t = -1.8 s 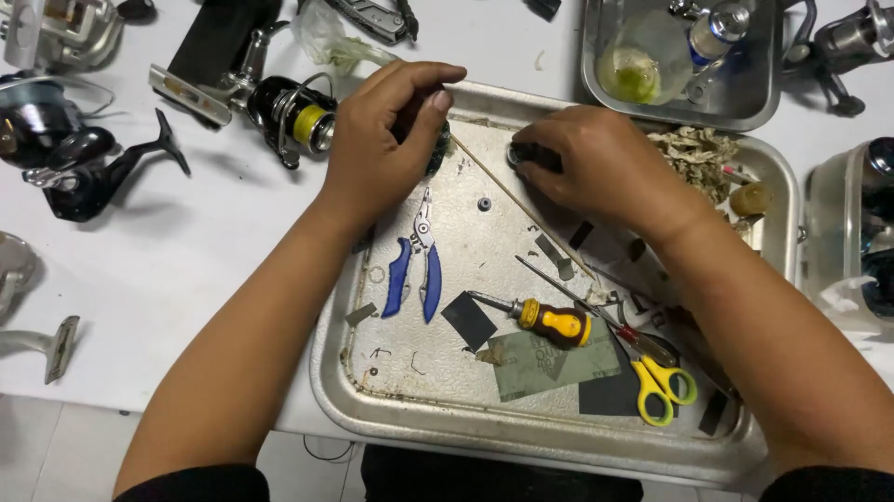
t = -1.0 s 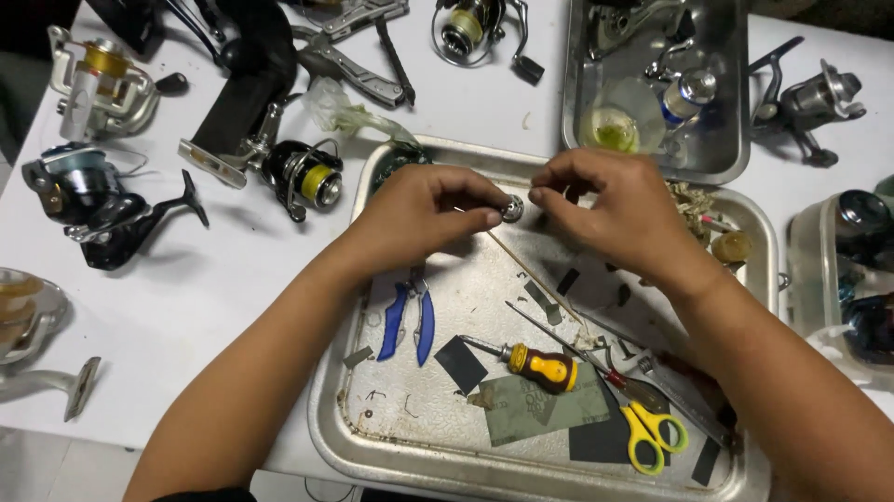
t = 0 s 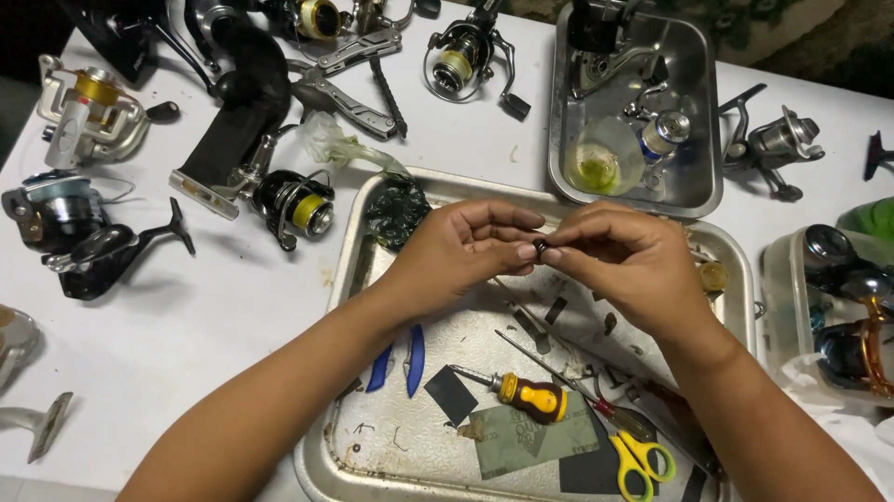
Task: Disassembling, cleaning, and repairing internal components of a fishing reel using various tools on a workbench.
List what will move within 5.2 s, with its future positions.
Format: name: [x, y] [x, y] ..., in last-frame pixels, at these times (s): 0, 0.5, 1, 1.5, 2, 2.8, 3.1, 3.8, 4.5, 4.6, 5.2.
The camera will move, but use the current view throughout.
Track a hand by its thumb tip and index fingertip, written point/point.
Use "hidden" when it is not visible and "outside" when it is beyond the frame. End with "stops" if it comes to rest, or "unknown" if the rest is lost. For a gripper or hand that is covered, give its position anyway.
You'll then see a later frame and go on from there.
round metal reel clutch part: [539, 248] [532, 242] [504, 241] [501, 240] [532, 271] [538, 284] [541, 281] [545, 279] [531, 221] [520, 203] [509, 204]
small dark metal sleeve: hidden hidden [607, 245] [604, 244] [570, 272] [543, 283] [545, 281] [550, 278] hidden hidden hidden
left hand: [528, 254]/[535, 219] [525, 249]/[528, 191] [503, 241]/[514, 217] [498, 258]/[512, 227] [523, 290]/[550, 246] [537, 300]/[556, 246] [534, 298]/[558, 245] [537, 298]/[561, 251] [526, 245]/[534, 203] [516, 224]/[520, 184] [510, 224]/[508, 186]
right hand: [548, 255]/[551, 239] [535, 241]/[534, 225] [611, 246]/[606, 231] [612, 247]/[609, 234] [583, 276]/[567, 262] [551, 295]/[543, 277] [550, 291]/[549, 282] [552, 291]/[559, 278] [537, 225]/[548, 221] [524, 209]/[533, 205] [516, 203]/[532, 206]

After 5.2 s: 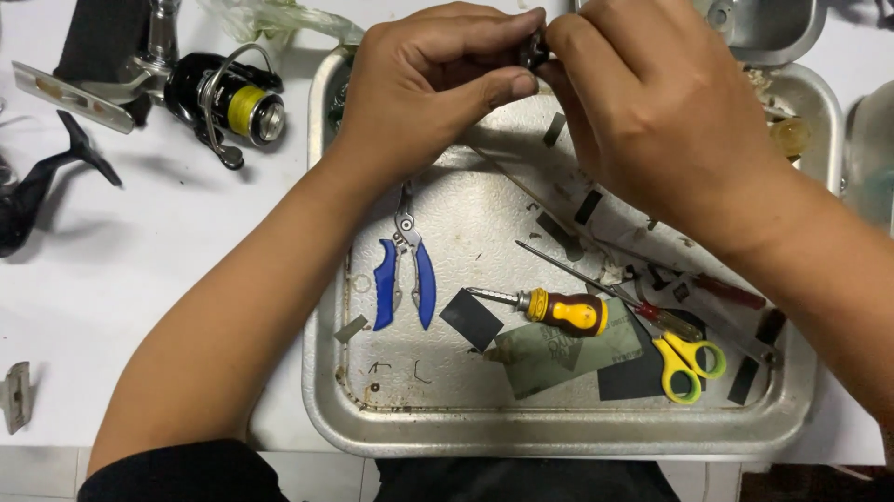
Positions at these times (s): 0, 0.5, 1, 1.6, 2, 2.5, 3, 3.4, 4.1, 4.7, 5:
round metal reel clutch part: [535, 52] [539, 44] [520, 35] outside outside [468, 1] outside outside outside [484, 24] [483, 35]
smaller dirty rag clump: [787, 82] [787, 82] [787, 82] [704, 138] outside [705, 221] stops
larger stringy rag clump: [707, 93] [707, 93] [707, 93] [707, 93] [707, 93] [701, 99] [862, 98] [768, 131] [728, 149] stops
stubby yellow and brown screwdriver: [559, 310] [559, 310] [559, 310] [559, 310] [559, 310] [559, 310] [559, 310] [559, 310] [578, 280] [586, 309] [570, 321]
left hand: [536, 85]/[532, 20] [534, 82]/[539, 16] [521, 61]/[521, 4] outside outside outside outside outside outside [480, 18]/[493, 1] [481, 34]/[494, 13]
right hand: [545, 49]/[570, 51] [552, 46]/[564, 68] outside/[675, 47] [698, 146]/[694, 117] outside [678, 149]/[705, 81] outside [816, 129]/[833, 101] [578, 299]/[587, 296] [586, 326]/[613, 323] [661, 271]/[662, 240]

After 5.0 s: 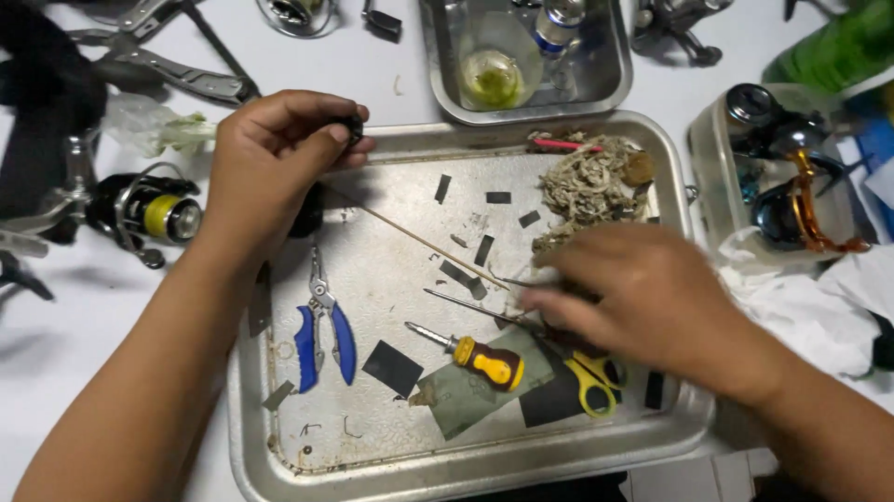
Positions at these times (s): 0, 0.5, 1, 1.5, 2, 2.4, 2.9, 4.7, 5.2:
round metal reel clutch part: [349, 131] [360, 113] [364, 132] [355, 131] [353, 130] [350, 125] [349, 116] hidden hidden
plastic cup of yellow liquid: [497, 63] [497, 63] [497, 63] [492, 62] outside outside [483, 41] stops
plastic bag of dark green grease: [304, 209] [304, 209] [304, 209] [304, 209] [304, 209] [304, 209] [304, 209] [270, 184] [318, 91]
left hand: [347, 131]/[355, 113] [356, 116]/[363, 95] [358, 138]/[364, 119] [348, 137]/[352, 117] [347, 137]/[353, 119] [346, 132]/[350, 115] [342, 123]/[347, 100] unknown
right hand: [527, 300]/[534, 272] [565, 125]/[555, 80] [553, 134]/[538, 101] [544, 86]/[530, 79] outside [547, 32]/[536, 13] [495, 117]/[498, 97] [299, 157]/[323, 160] [343, 50]/[364, 43]

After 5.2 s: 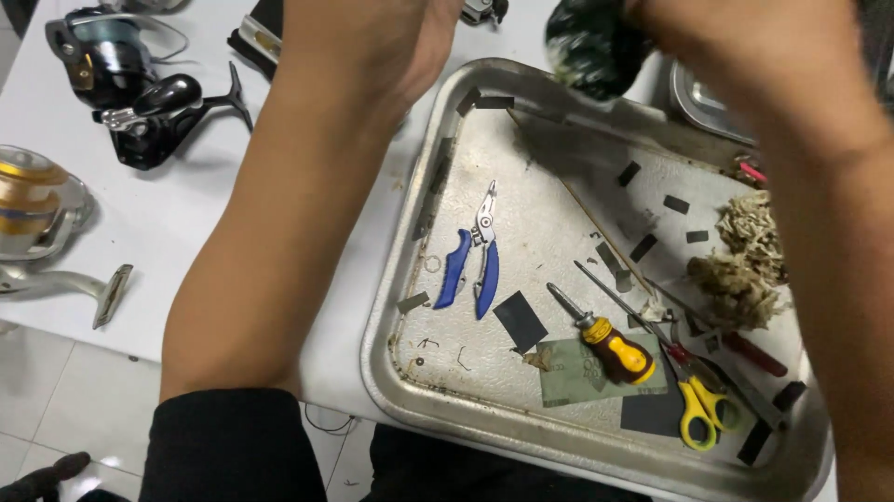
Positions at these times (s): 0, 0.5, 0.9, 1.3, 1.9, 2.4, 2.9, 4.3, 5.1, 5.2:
round metal reel clutch part: hidden hidden hidden [604, 114] [607, 132] [606, 128] [605, 124] [547, 113] [441, 110] [430, 109]
stubby yellow and brown screwdriver: [612, 346] [612, 346] [597, 355] [558, 406] [541, 405] stops
plastic bag of dark green grease: [596, 45] [433, 73] stops
gray-green sandpaper sheet: [587, 374] [587, 374] [587, 374] [587, 374] [592, 375] [585, 374] [785, 379] [637, 379] stops
right hand: [619, 15]/[653, 14] [576, 157]/[582, 134] [598, 388]/[611, 351] [565, 432]/[573, 401] [637, 414]/[654, 389] [648, 412]/[650, 391] [888, 455]/outside [840, 461]/[845, 442] outside/[893, 465] outside/[889, 465]

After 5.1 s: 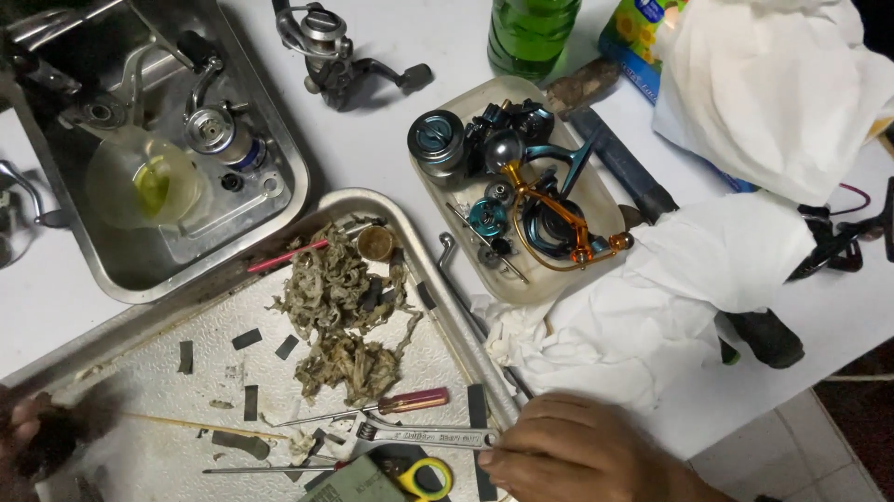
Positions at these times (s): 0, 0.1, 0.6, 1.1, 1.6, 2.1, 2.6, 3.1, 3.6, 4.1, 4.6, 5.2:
round metal reel clutch part: [20, 421] [17, 425] [6, 443] [58, 400] [88, 415] [80, 416] [75, 417] [70, 418] [77, 419] stops
larger stringy rag clump: [332, 286] [332, 286] [332, 286] [332, 286] [343, 306] [444, 298] [456, 219] [400, 276] [356, 356] stops
thin pink-handled brush: [288, 257] [288, 257] [288, 257] [288, 257] [288, 257] [288, 257] [288, 257] [288, 257] [285, 251] [277, 245] [256, 160] [298, 162]
left hand: [44, 411]/[26, 413] [41, 415]/[22, 409] [21, 448]/[5, 411] [56, 415]/[62, 375] [87, 430]/[98, 392] [81, 434]/[92, 393] [82, 434]/[83, 392] [77, 434]/[79, 393] [82, 435]/[87, 394] stops
right hand: [486, 488]/[486, 465] [490, 489]/[485, 468] [482, 483]/[482, 465] [366, 342]/[351, 308] [349, 349]/[322, 336] [444, 316]/[431, 293] [451, 253]/[452, 211] [416, 300]/[407, 277] [327, 250]/[322, 225] [315, 244]/[311, 223] [309, 187]/[309, 173] [330, 182]/[325, 141]

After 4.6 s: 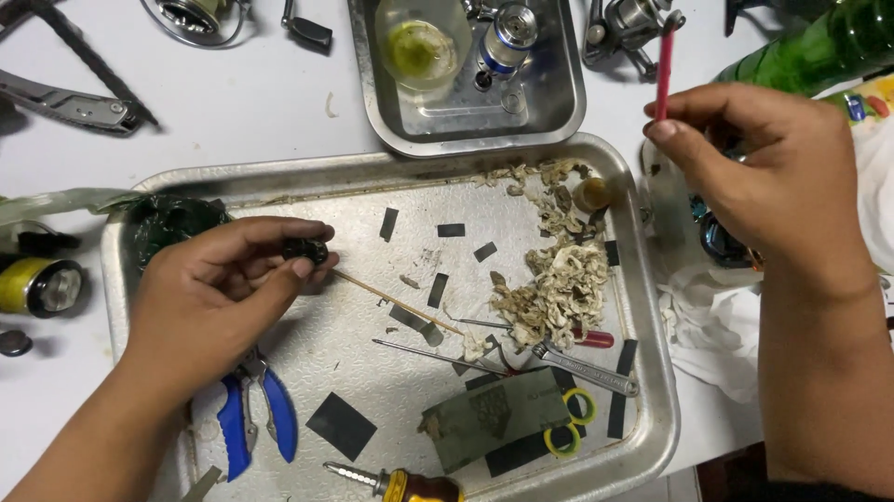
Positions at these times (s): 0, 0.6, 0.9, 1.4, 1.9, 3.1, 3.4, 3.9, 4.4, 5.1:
round metal reel clutch part: [304, 251] [304, 251] [303, 251] [304, 252] [308, 252] [537, 332] [532, 328] [529, 327] [510, 322] [484, 321]
thin pink-handled brush: [664, 81] [630, 97] [609, 110] [617, 106] [622, 109] [680, 161] [683, 161] [680, 164] [693, 147] [653, 108]
left hand: [307, 270]/[319, 229] [306, 271]/[318, 231] [306, 271]/[317, 232] [306, 273]/[318, 233] [308, 273]/[320, 230] [537, 346]/[569, 298] [535, 344]/[562, 291] [530, 342]/[560, 293] [508, 339]/[537, 290] [480, 338]/[512, 293]
right hand: [655, 125]/[659, 113] [624, 127]/[638, 91] [602, 138]/[617, 99] [611, 135]/[623, 90] [618, 142]/[613, 113] [638, 212]/[634, 158] [639, 212]/[638, 158] [633, 216]/[631, 167] [647, 191]/[653, 150] [629, 147]/[652, 98]

